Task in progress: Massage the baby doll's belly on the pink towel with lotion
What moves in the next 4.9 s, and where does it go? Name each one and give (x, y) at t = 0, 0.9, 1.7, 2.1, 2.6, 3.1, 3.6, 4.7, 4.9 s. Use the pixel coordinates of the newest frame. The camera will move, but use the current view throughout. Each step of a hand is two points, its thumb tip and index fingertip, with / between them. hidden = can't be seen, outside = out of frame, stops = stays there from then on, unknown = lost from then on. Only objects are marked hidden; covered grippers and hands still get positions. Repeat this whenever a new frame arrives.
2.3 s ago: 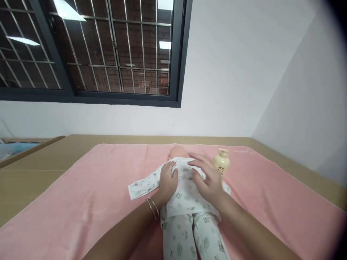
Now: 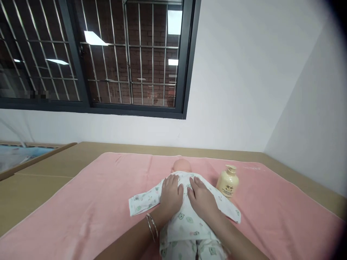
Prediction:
left hand: (179, 185)/(180, 177) (183, 185)/(186, 185) (181, 184)/(181, 176) (183, 185)/(185, 179) (181, 185)/(183, 180) (181, 188)/(186, 180) (181, 187)/(183, 177) stops
right hand: (189, 187)/(190, 178) (189, 184)/(187, 178) (191, 184)/(189, 175) (191, 184)/(189, 175) (191, 186)/(188, 179) (190, 186)/(188, 176) (191, 192)/(186, 184) (191, 185)/(189, 176) (191, 186)/(189, 175)

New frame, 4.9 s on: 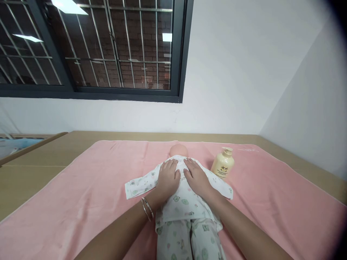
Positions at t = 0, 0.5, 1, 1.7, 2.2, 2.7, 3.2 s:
right hand: (186, 169)/(184, 159) (187, 173)/(183, 163) (186, 172)/(182, 163) (186, 168)/(185, 160) (186, 169)/(184, 161) (183, 176)/(179, 164) (184, 176)/(181, 163)

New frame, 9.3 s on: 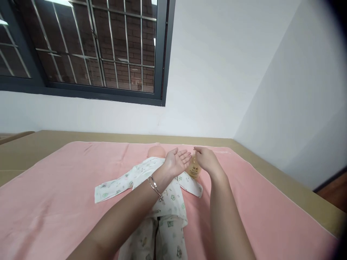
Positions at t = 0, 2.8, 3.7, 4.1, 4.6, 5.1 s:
baby doll in white patterned pajamas: (158, 198) (149, 199) (154, 201) (154, 201) (156, 200) (158, 200)
left hand: (179, 149)/(187, 149) (146, 165)/(148, 159) (145, 168)/(150, 164) (147, 169)/(150, 164) stops
right hand: (199, 152)/(193, 148) (143, 173)/(145, 163) (149, 182)/(145, 170) (155, 177)/(157, 167) (158, 172)/(161, 164) (161, 169)/(164, 162)

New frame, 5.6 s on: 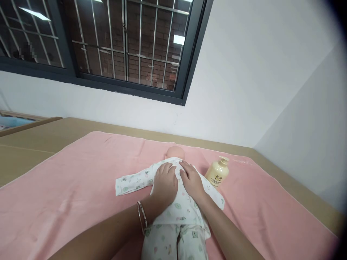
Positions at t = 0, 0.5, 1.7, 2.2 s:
right hand: (182, 169)/(178, 162) (183, 170)/(179, 163) (181, 172)/(179, 163) (183, 173)/(184, 173)

